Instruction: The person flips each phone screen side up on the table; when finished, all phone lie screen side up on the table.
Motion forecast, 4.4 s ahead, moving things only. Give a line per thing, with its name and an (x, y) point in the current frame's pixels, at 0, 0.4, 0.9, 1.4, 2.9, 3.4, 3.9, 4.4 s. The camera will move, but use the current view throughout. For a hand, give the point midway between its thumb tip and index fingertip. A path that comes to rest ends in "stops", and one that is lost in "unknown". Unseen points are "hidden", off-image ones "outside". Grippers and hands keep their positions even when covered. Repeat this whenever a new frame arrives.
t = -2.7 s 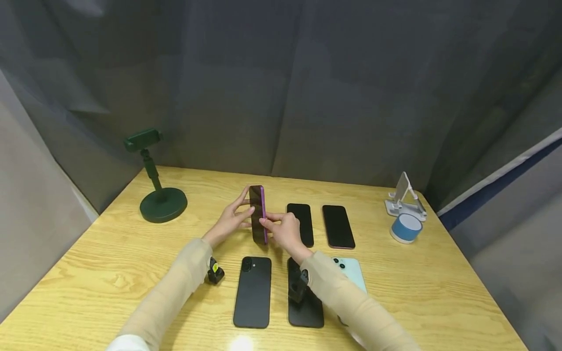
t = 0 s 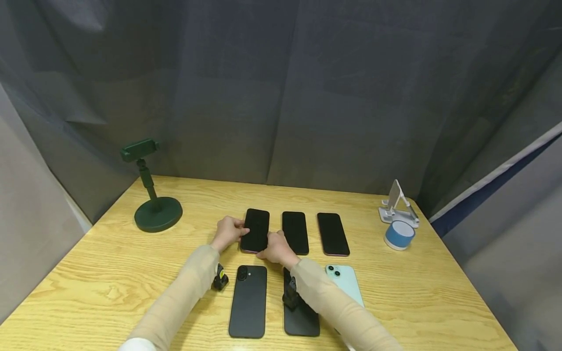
left hand: (257, 225) (257, 224) (257, 225) (257, 224) (333, 258) (339, 270) stops
right hand: (270, 243) (271, 242) (272, 241) (272, 241) (372, 291) (372, 313) (367, 318) (364, 314)

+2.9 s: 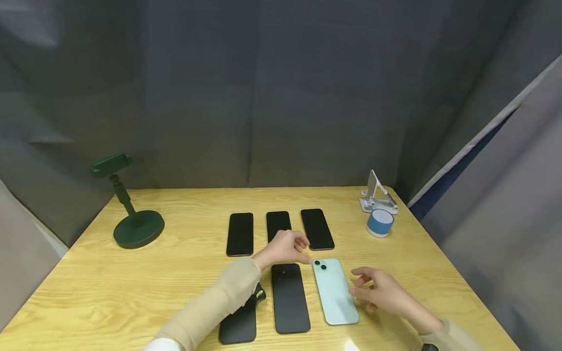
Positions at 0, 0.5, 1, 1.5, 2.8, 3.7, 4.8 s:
left hand: (318, 252) (324, 263) (324, 266) (326, 266) (324, 261) (326, 262) (334, 251)
right hand: (356, 279) (358, 300) (355, 305) (351, 302) (347, 300) (337, 299) (340, 296)

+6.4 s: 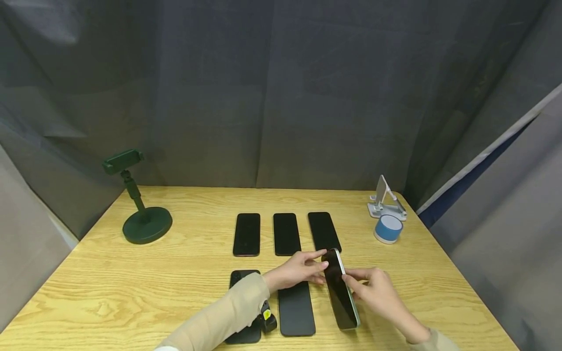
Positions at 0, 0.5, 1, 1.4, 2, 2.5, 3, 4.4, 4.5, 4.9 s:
left hand: (333, 255) (329, 264) (330, 265) (328, 268) (328, 269) (331, 279) (327, 279) (308, 257) (301, 257) (293, 264)
right hand: (348, 272) (358, 274) (359, 278) (357, 280) (355, 278) (356, 278) (356, 279) (338, 297) (330, 307) (321, 322)

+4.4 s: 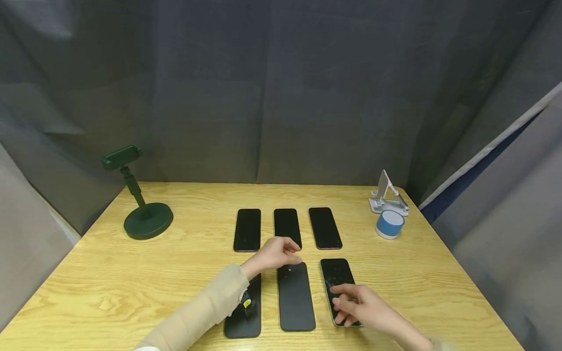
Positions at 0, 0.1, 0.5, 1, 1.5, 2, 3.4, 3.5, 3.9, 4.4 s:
left hand: (308, 253) (302, 253) (294, 260) (294, 258) (295, 260) (297, 261) (300, 257) (302, 257) (298, 263) (300, 257)
right hand: (338, 292) (331, 302) (322, 317) (316, 312) (314, 312) (314, 311) (298, 300) (298, 299) (300, 300) (296, 294)

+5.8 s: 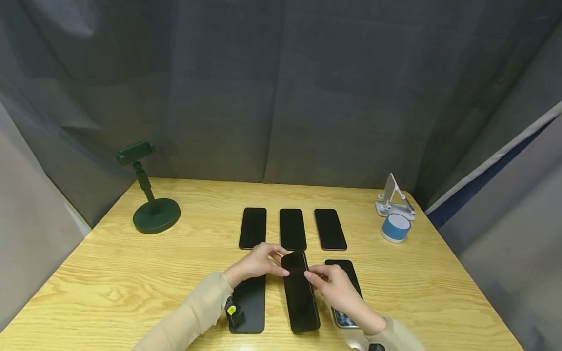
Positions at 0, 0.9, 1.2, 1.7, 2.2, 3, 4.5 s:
right hand: (312, 270) (317, 277) (315, 281) stops

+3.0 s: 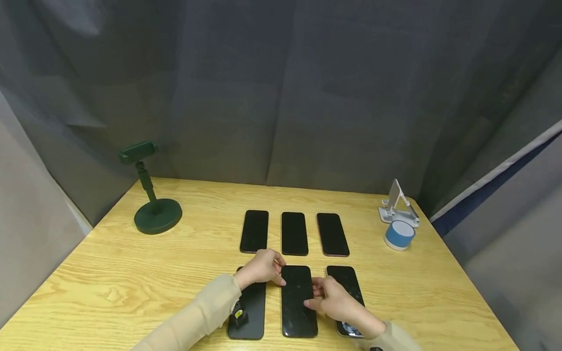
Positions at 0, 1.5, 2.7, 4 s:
left hand: (294, 273) (291, 273) (253, 268) (253, 270)
right hand: (315, 289) (315, 287) (274, 327) (268, 329)

